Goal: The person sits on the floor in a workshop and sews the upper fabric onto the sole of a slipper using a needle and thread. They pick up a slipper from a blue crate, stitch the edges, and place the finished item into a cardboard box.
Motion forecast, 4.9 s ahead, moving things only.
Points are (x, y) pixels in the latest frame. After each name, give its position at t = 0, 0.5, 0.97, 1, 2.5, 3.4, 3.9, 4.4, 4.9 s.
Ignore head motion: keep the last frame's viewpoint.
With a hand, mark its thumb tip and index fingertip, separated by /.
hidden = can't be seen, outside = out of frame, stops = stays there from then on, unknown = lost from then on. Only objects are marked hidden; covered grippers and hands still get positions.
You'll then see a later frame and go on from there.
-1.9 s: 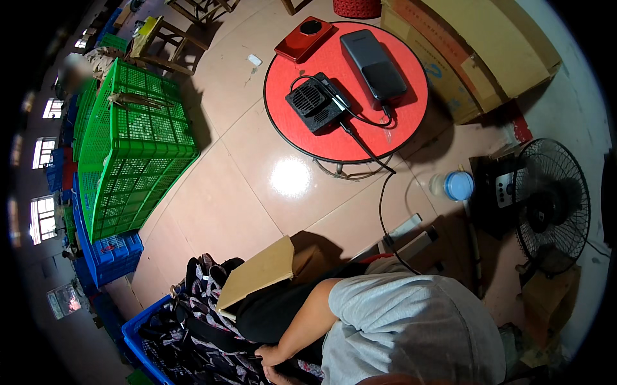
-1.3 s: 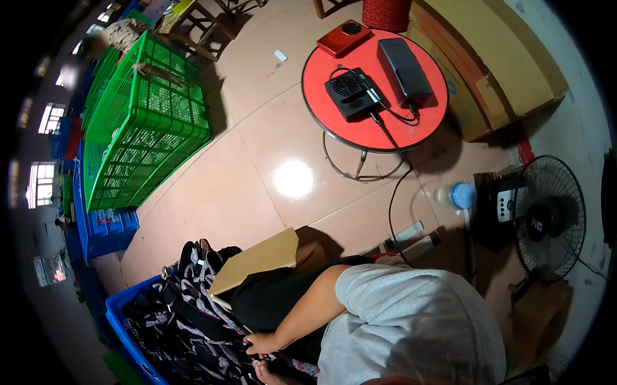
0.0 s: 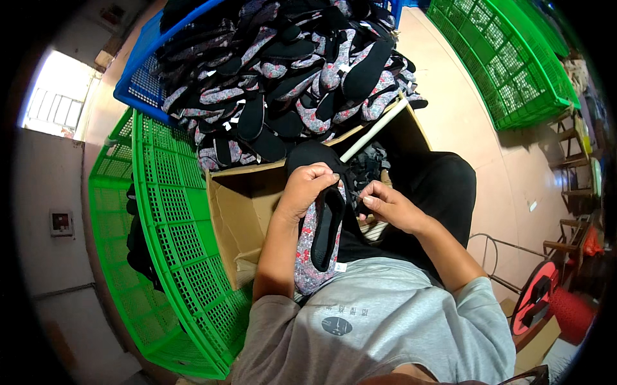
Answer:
small thread snips: (360, 198) (349, 190) (348, 185) (347, 185) (363, 192) (354, 201) (350, 202) (350, 203) (358, 193)
left hand: (336, 177)/(332, 186) (337, 174)/(339, 182) (339, 174)/(341, 181) (339, 173)/(341, 181) (339, 169)/(343, 171) (331, 197)/(332, 188) stops
right hand: (365, 198)/(361, 201) (350, 189)/(353, 195) (348, 187)/(351, 193) (348, 186)/(351, 193) (360, 190)/(364, 196) (357, 203)/(356, 203) (347, 206)/(348, 203) (346, 206)/(346, 206) (360, 193)/(359, 193)

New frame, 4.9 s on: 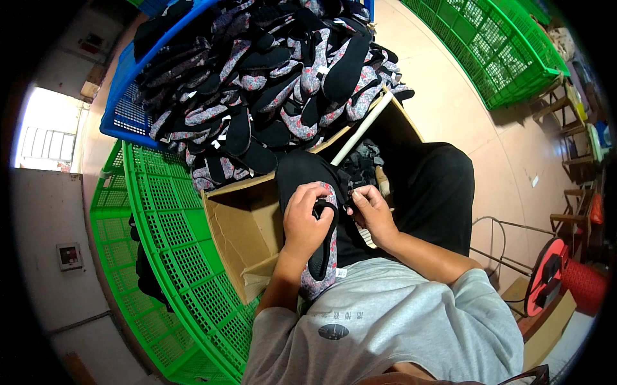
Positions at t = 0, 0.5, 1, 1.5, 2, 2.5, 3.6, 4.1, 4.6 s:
floral slipper with black sole: (323, 244) (324, 245) (323, 243) (327, 248) (316, 252) (316, 259) stops
left hand: (326, 206)/(322, 195) (317, 212)/(312, 206) (306, 204)/(306, 204) (326, 216)/(324, 198) (317, 219)/(323, 211) (323, 232)/(330, 223) (333, 229)/(333, 217) (334, 229)/(334, 217) (326, 213)/(323, 212)
right hand: (353, 198)/(353, 197) (334, 213)/(339, 188) (339, 209)/(342, 193) (340, 209)/(342, 193) (341, 217)/(339, 202) (340, 225)/(337, 207) (342, 222)/(338, 205) (344, 219)/(339, 204) (346, 217)/(341, 205)

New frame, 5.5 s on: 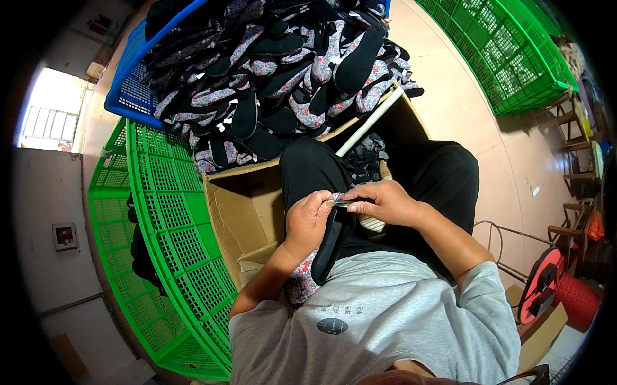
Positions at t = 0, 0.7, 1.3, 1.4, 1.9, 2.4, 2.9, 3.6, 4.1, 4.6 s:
floral slipper with black sole: (319, 251) (320, 252) (318, 248) (318, 248) (318, 248) (323, 244) (317, 242) (311, 242) (328, 242) (329, 248)
small thread snips: (349, 201) (347, 204) (367, 197) (371, 196) (372, 198) (369, 202) (354, 199) (380, 188) (390, 175) (389, 174)
left hand: (331, 201)/(329, 200) (334, 203)/(333, 201) (332, 181)/(333, 175) (341, 174)/(346, 165) (318, 179)/(319, 167) (326, 222)/(332, 199) (305, 221)/(311, 210) (306, 216)/(308, 210) (320, 235)/(332, 223) (337, 228)/(344, 193)
right hand: (352, 211)/(347, 200) (353, 214)/(349, 203) (361, 202)/(358, 191) (364, 203)/(361, 195) (364, 204)/(361, 198) (360, 209)/(358, 202) (347, 209)/(340, 189) (367, 186)/(372, 193) (377, 174)/(384, 182) (374, 176)/(380, 184)

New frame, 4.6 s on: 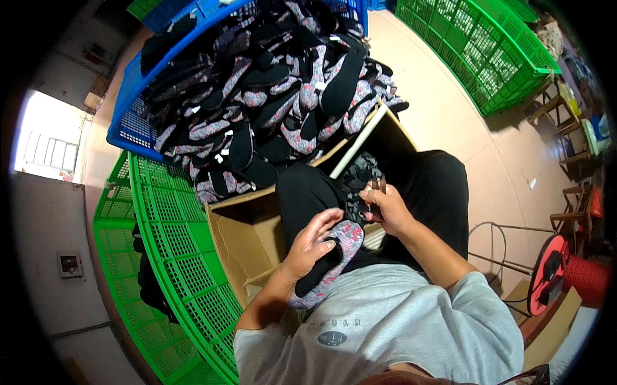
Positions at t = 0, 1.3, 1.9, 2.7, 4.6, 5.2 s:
floral slipper with black sole: (328, 264) (323, 257) (327, 259) (328, 258) (337, 226) (346, 229)
small thread snips: (378, 189) (382, 208) (356, 221) (356, 221) hidden hidden
left hand: (333, 244)/(337, 211) (339, 206)/(338, 207) (345, 207)/(345, 207) (350, 206)/(349, 208) (323, 198)/(315, 169) (328, 188)/(328, 177)
right hand: (363, 193)/(370, 199) (388, 205)/(377, 202) (358, 226)/(351, 224) (358, 226)/(352, 224) (342, 195)/(339, 163) (357, 185)/(347, 169)

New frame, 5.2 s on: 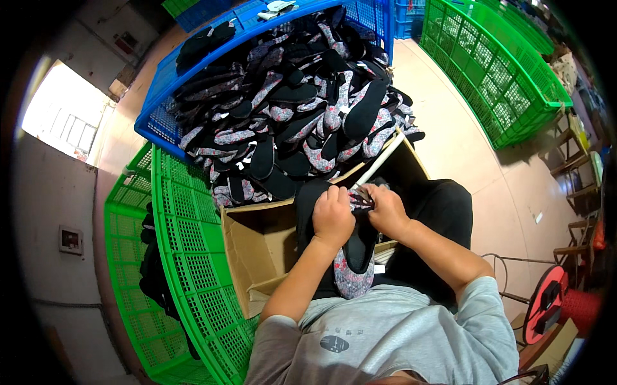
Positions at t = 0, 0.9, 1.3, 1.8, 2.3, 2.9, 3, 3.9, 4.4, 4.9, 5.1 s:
floral slipper with black sole: (355, 244) (346, 259) (361, 253) (327, 244) (330, 248) (334, 252) stops
small thread snips: hidden (352, 215) (351, 218) (361, 230) (358, 232) (366, 219) (363, 213) (362, 197) (349, 212) (344, 211) (344, 210)
left hand: (343, 205)/(344, 195) (333, 242)/(353, 239) (357, 244)/(364, 229) (322, 233)/(319, 219) (313, 225)/(310, 225) (327, 235)/(325, 221) (331, 235)/(328, 221) (333, 232)/(330, 223) stops
right hand: (370, 205)/(361, 190) (343, 232)/(341, 229) (345, 229)/(342, 231) (350, 232)/(344, 231) (345, 250)/(349, 241) (351, 225)/(349, 217) (350, 223)/(347, 211) (365, 199)/(361, 195) (354, 220)/(348, 212) stops

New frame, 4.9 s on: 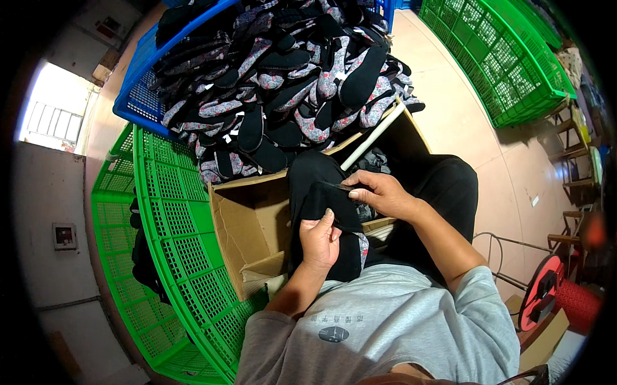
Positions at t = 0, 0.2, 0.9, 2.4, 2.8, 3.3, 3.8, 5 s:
small thread snips: (343, 188) (343, 187) (350, 179) (383, 171) (354, 184) (345, 186) (343, 186) (367, 176)
left hand: (331, 210)/(328, 200) (331, 208)/(328, 200) (333, 209)/(329, 201) (334, 207)/(330, 199) (334, 208)/(330, 199) (334, 207)/(331, 201) (335, 209)/(332, 201) (356, 216)/(358, 208)
right hand: (352, 196)/(346, 185) (351, 194)/(346, 183) (354, 186)/(350, 179) (377, 175)/(379, 165) (359, 189)/(354, 184) (352, 193)/(350, 186) (351, 193)/(350, 186) (359, 182)/(356, 180)

